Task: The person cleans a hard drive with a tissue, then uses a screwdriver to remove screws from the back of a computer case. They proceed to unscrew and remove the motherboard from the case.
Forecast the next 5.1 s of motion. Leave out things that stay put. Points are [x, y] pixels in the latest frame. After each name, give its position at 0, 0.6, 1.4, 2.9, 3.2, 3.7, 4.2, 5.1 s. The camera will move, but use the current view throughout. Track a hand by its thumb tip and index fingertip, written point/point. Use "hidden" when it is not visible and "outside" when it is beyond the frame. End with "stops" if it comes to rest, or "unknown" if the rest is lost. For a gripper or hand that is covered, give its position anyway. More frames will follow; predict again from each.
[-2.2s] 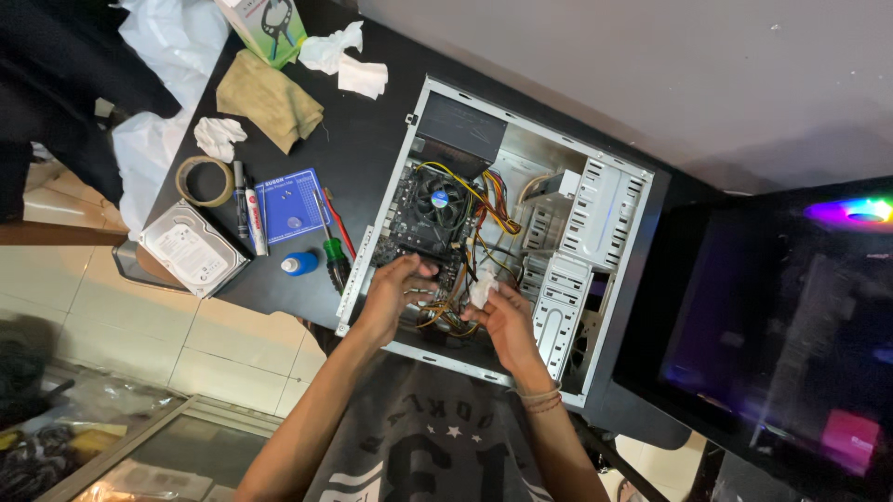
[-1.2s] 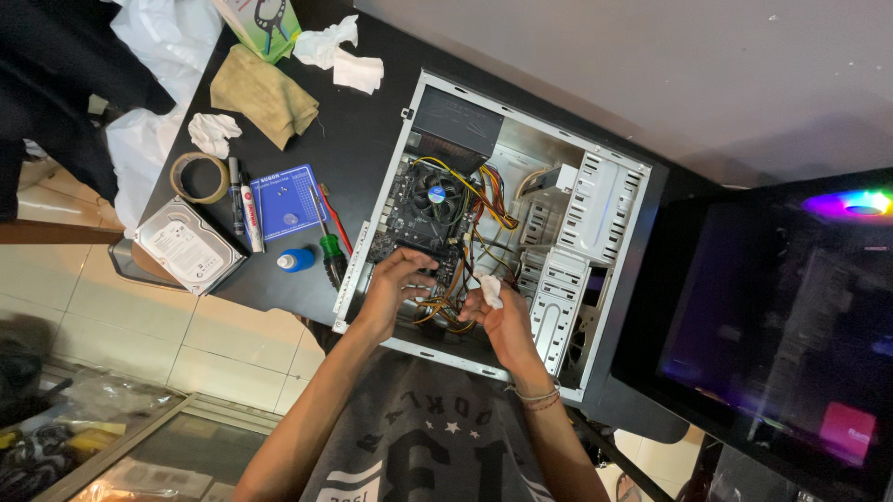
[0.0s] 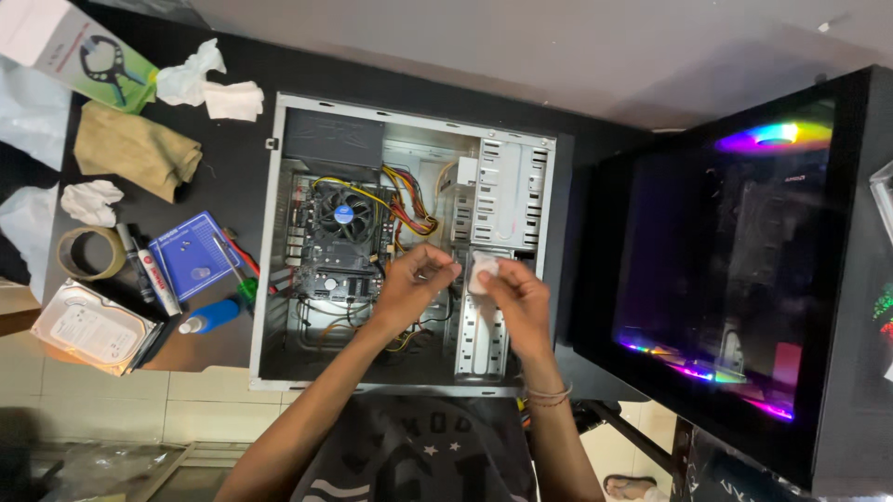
small crumpled white tissue: [483, 272] [516, 205] [498, 221] [513, 191] [505, 218] [503, 251] [480, 259] [401, 316]
left hand: [456, 277]/[452, 271] [473, 227]/[478, 229] [465, 246]/[474, 249] [475, 255]/[475, 241] [463, 255]/[467, 243] [489, 263]/[488, 249] [462, 268]/[466, 252] [385, 330]/[386, 313]
right hand: [479, 280]/[484, 269] [523, 213]/[529, 205] [507, 229]/[500, 222] [529, 184]/[525, 176] [517, 219]/[512, 210] [505, 257]/[504, 251] [488, 279]/[491, 252] [410, 322]/[406, 318]

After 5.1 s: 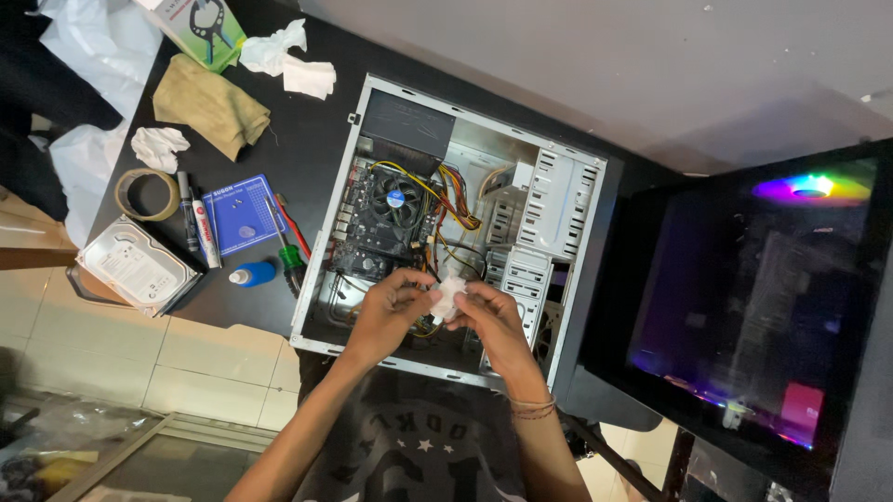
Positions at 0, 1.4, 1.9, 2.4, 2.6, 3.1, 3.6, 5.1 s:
small crumpled white tissue: [448, 297] [250, 311] [257, 294] [255, 297] stops
green and black handled screwdriver: [290, 258] [290, 258] [290, 258] [287, 259] [288, 265] [245, 248] [401, 296] [456, 321]
left hand: [438, 304]/[438, 290] [243, 326]/[238, 330] [252, 308]/[249, 308] [271, 310]/[279, 308] [291, 306]/[285, 297] [247, 308]/[250, 295] [314, 287]/[326, 284] [388, 331]/[399, 305]
right hand: [458, 303]/[453, 299] [235, 317]/[237, 310] [277, 271]/[278, 269] [278, 285]/[294, 276] [275, 287]/[291, 277] [231, 283]/[240, 271] [409, 329]/[410, 295] [467, 350]/[463, 326]

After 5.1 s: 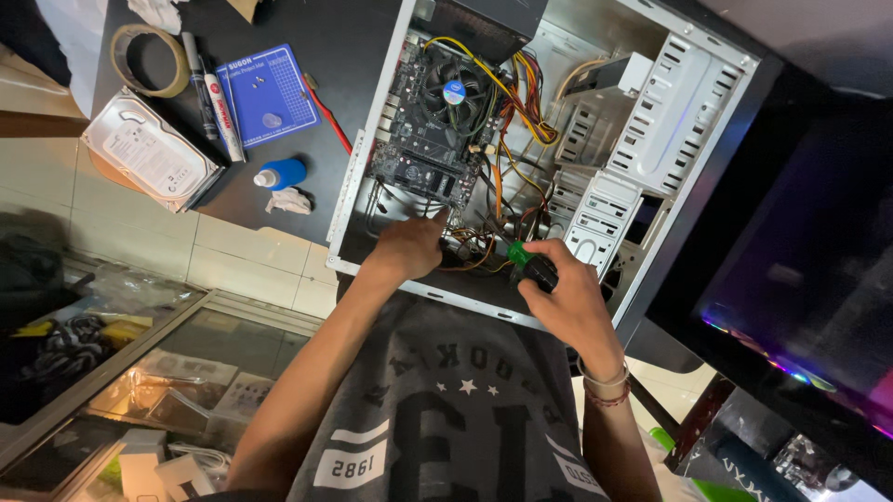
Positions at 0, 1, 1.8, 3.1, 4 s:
green and black handled screwdriver: [519, 255] [514, 244] [501, 228] [506, 228] [518, 215]
left hand: [433, 251]/[446, 222] [434, 260]/[430, 230] [404, 249]/[398, 218] [432, 240]/[434, 207] [444, 218]/[450, 184]
right hand: [530, 292]/[526, 262] [525, 279]/[518, 248] [518, 269]/[508, 231] [522, 271]/[512, 233] [535, 258]/[527, 216]

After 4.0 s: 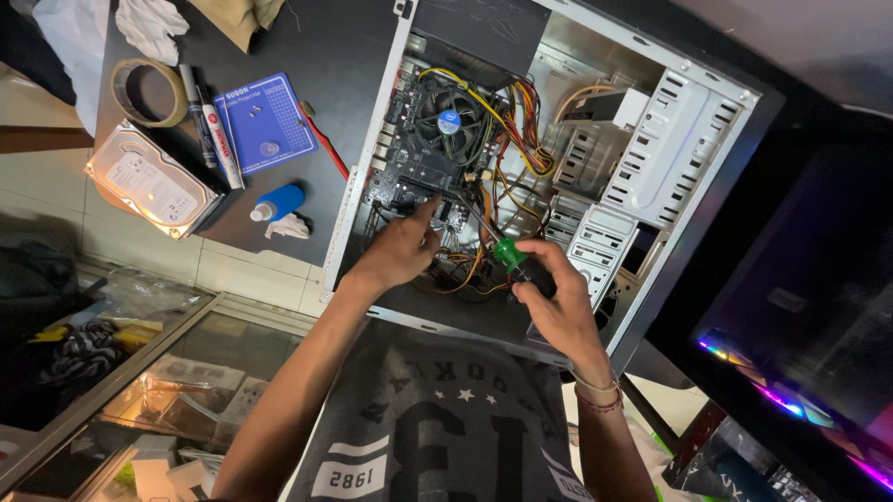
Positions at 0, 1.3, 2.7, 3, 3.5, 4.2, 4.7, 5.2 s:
green and black handled screwdriver: [509, 252] [518, 246] [524, 251] [524, 252] [519, 257] [517, 268] stops
left hand: [437, 250]/[445, 213] [456, 172]/[449, 157] [427, 168]/[441, 171] [436, 182]/[440, 183] [466, 235]/[456, 225] [452, 231]/[465, 221] [462, 245]/[476, 230] [459, 250]/[467, 243]
right hand: [527, 293]/[519, 251] [532, 290]/[527, 247] [537, 297]/[533, 256] [536, 297]/[533, 255] [533, 304]/[530, 259] [529, 309]/[528, 267] stops

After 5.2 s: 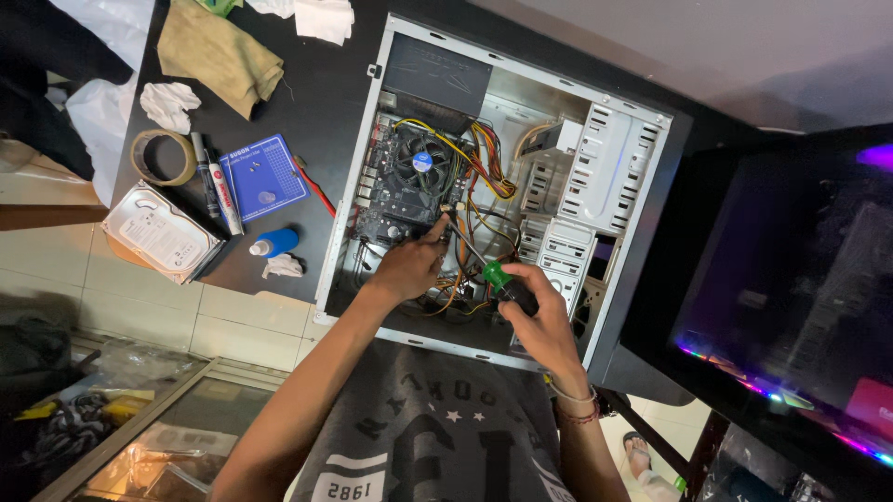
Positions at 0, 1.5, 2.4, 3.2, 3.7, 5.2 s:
green and black handled screwdriver: [494, 275] [517, 276] [521, 242] [490, 247] [387, 219] [299, 154]
left hand: [440, 272]/[448, 266] [436, 253]/[438, 247] [441, 235]/[447, 223] [392, 198]/[404, 188] [293, 201]/[305, 187] [318, 161]/[320, 156]
right hand: [510, 313]/[505, 277] [525, 301]/[529, 280] [501, 256]/[496, 248] [467, 251]/[468, 268] [370, 221]/[370, 226] [334, 106]/[374, 128]

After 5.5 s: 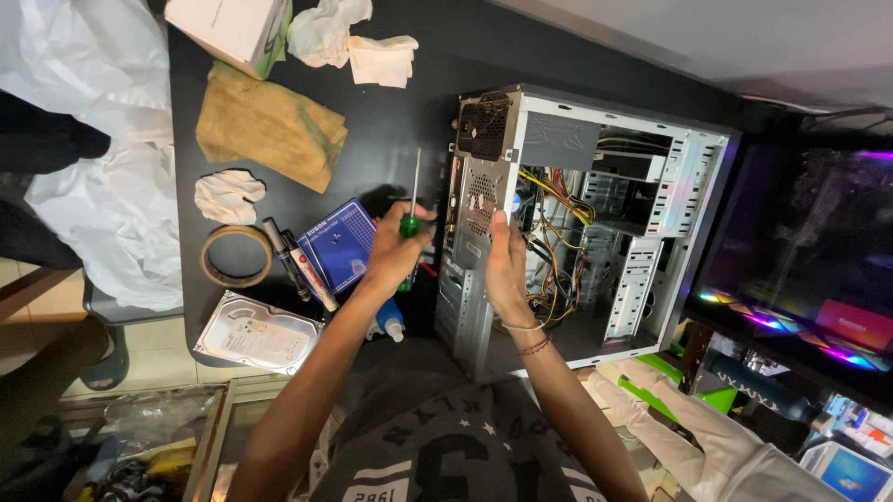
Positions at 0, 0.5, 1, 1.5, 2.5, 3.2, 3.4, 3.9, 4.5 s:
green and black handled screwdriver: [410, 224] [418, 232] [417, 232] [425, 228] [434, 226] stops
left hand: [432, 239]/[428, 223] [445, 248]/[437, 232] [442, 249]/[436, 233] [447, 242]/[440, 229] [451, 237]/[449, 225] [449, 243]/[450, 229] [450, 243]/[451, 228] [452, 245]/[451, 230] [451, 248]/[457, 233]

